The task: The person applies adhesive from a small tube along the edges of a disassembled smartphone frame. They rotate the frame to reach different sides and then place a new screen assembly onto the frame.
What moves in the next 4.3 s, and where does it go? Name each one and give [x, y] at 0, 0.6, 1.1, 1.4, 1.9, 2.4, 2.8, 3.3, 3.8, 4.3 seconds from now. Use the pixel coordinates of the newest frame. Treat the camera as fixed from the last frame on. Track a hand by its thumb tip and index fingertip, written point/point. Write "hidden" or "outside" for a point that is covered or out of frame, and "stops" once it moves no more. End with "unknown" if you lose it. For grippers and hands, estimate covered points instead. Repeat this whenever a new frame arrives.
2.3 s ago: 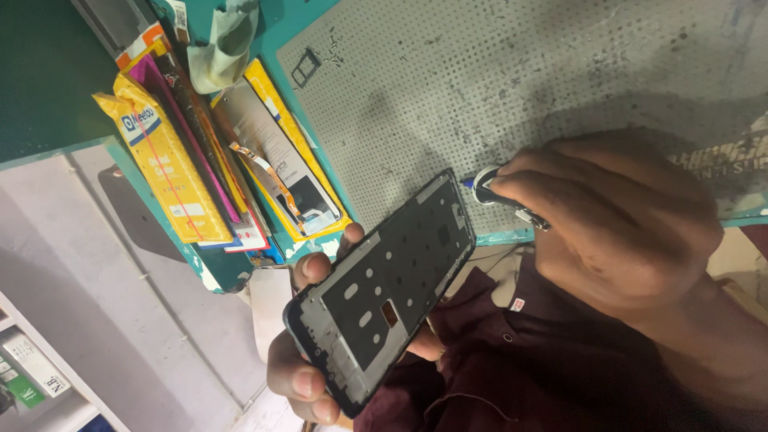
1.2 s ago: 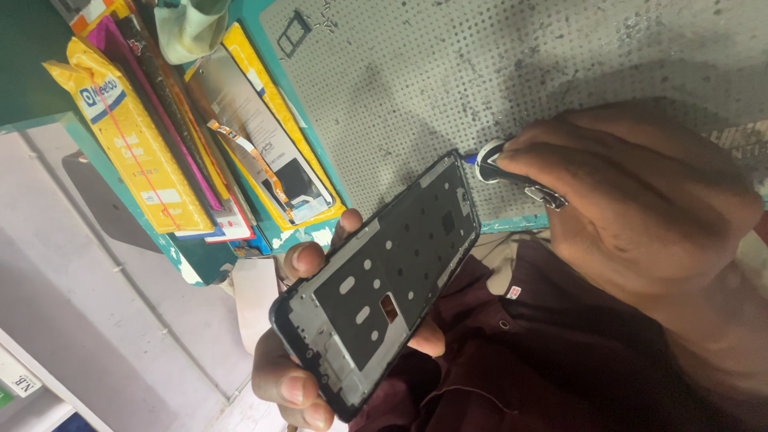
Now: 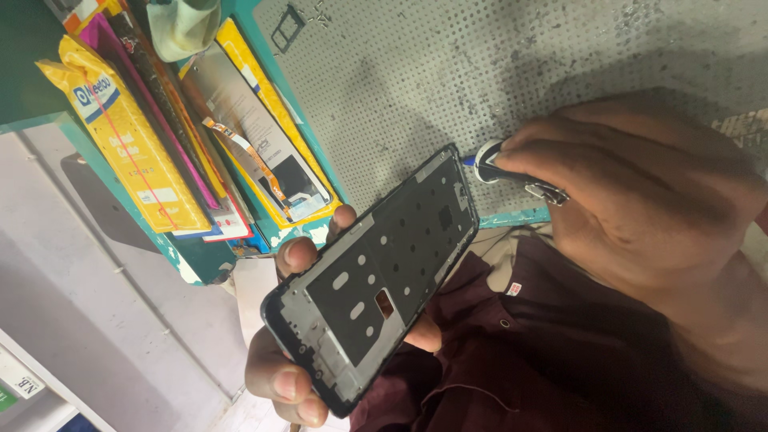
small adhesive tube with blue nozzle: [514, 173] [509, 164] [515, 165] [516, 166] [518, 172] [516, 160] [510, 157] stops
left hand: [304, 399]/[302, 253] [302, 390]/[310, 247] [299, 395]/[313, 250] [298, 389]/[312, 246] [297, 383]/[309, 242] unknown
right hand: [549, 134]/[518, 147] [561, 138]/[519, 136] [565, 142]/[522, 138] [565, 147]/[523, 141] [561, 145]/[519, 148] [560, 140]/[524, 130] [543, 134]/[515, 126] [550, 134]/[515, 130] stops

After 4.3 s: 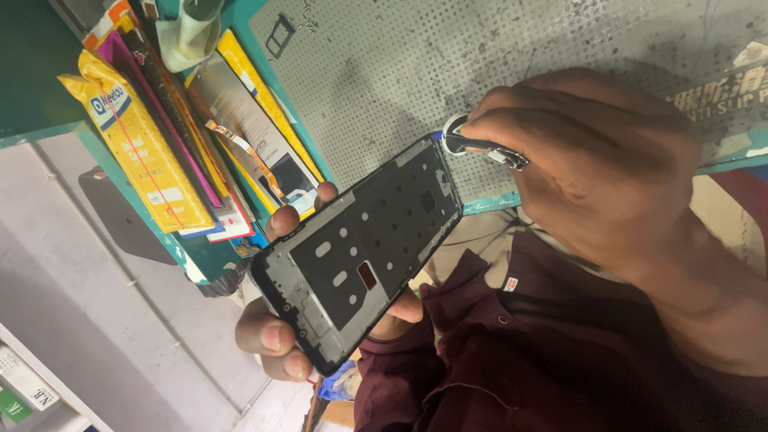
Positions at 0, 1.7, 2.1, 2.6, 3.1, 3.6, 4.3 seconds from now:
black smartphone frame: [358, 251] [272, 371] [286, 364] [316, 399] [506, 374] [388, 366] [283, 263]
left hand: [284, 341]/[293, 220] [274, 425]/[192, 399] [285, 422]/[209, 375] outside/[213, 391] [399, 307]/[476, 261] [360, 340]/[441, 380] [280, 298]/[283, 218]

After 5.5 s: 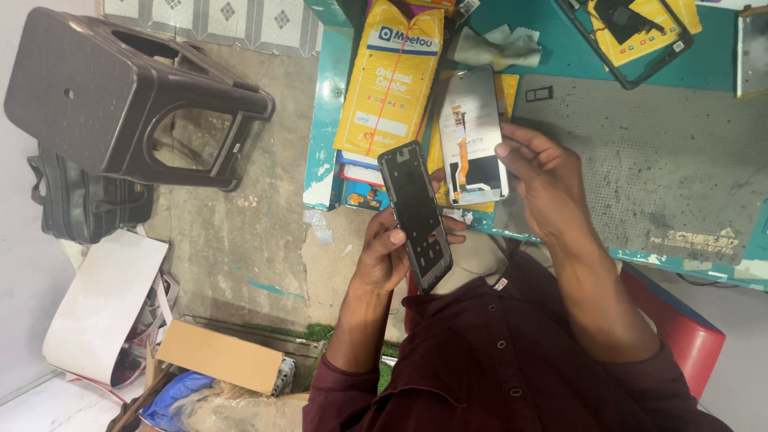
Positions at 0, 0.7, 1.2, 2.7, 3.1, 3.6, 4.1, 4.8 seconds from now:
black smartphone frame: [415, 216] [471, 242] [528, 253] [527, 227] [532, 235] [538, 238] [539, 237] [547, 231]
new screen assembly with orange flex cable: [473, 136] [525, 131] [613, 133] [684, 255] [685, 261] [670, 266] [654, 267] [625, 256]
left hand: [400, 233]/[436, 185] [471, 291]/[489, 214] [525, 312]/[539, 207] [526, 291]/[549, 186] [531, 299]/[556, 196] [536, 304]/[566, 202] [540, 304]/[562, 192] [549, 297]/[555, 191]
right hand: [502, 149]/[496, 130] [580, 155]/[552, 123] [660, 166]/[588, 136] [675, 346]/[705, 272] [671, 353]/[703, 277] [662, 353]/[697, 275] [648, 350]/[684, 274] [617, 335]/[656, 264]

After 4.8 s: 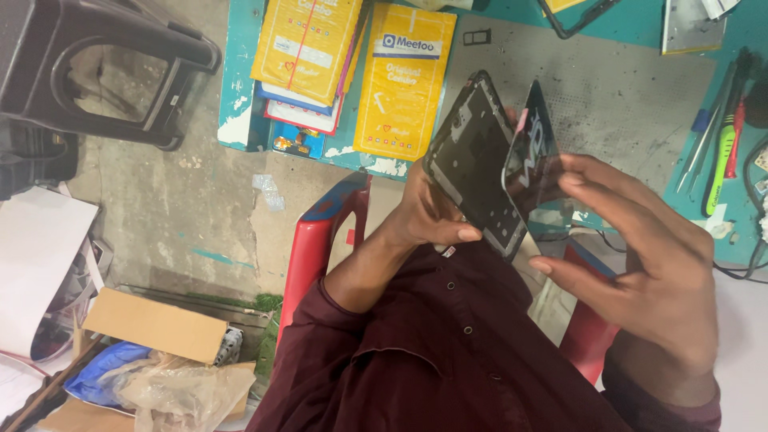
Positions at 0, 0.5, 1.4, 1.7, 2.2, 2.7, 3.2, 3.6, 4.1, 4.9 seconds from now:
black smartphone frame: [475, 166] [480, 156] [479, 153] [478, 155] [502, 169] [499, 169] [504, 166] [500, 163] [502, 146] hidden
new screen assembly with orange flex cable: [535, 168] [519, 167] [507, 168] [507, 168] [505, 169] [505, 167] [509, 164] [504, 162] [505, 144] [444, 71]
left hand: [474, 232]/[485, 127] [494, 240]/[499, 141] [501, 238]/[506, 140] [502, 238]/[507, 144] [502, 241]/[508, 149] [506, 237]/[517, 142] [509, 236]/[521, 149] [512, 234]/[521, 154] [504, 200]/[518, 129] [394, 111]/[481, 70]
right hand: [531, 261]/[566, 180] [522, 256]/[553, 176] [513, 249]/[527, 182] [510, 250]/[527, 180] [512, 252]/[523, 183] [507, 249]/[519, 177] [513, 252]/[522, 177] [514, 246]/[521, 173] [510, 240]/[516, 143] [476, 202]/[555, 161]

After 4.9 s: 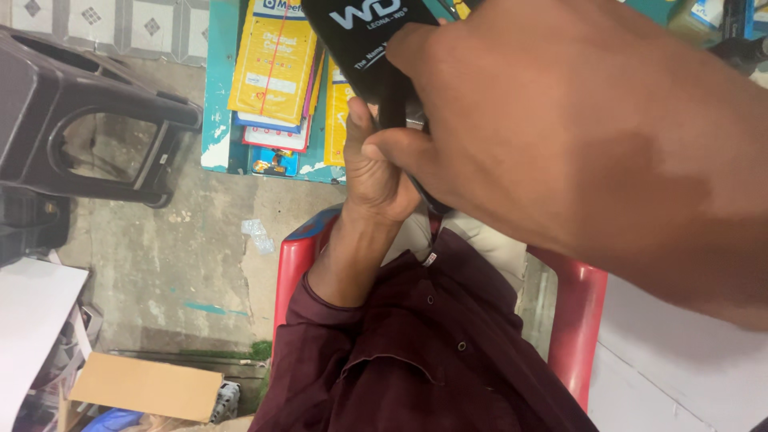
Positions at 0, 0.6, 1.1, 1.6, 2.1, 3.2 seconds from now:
new screen assembly with orange flex cable: [382, 58] [409, 91] [449, 110] [445, 126] [453, 124] [510, 238]
left hand: [348, 103]/[419, 64] [325, 102]/[423, 49] [350, 124]/[474, 46] [374, 161]/[499, 47] [402, 203]/[523, 42] [447, 287]/[525, 224]
right hand: [421, 154]/[479, 112] [483, 175]/[493, 87] [549, 235]/[583, 229] [549, 256]/[564, 256] [543, 252]/[557, 256] [544, 244]/[579, 162]

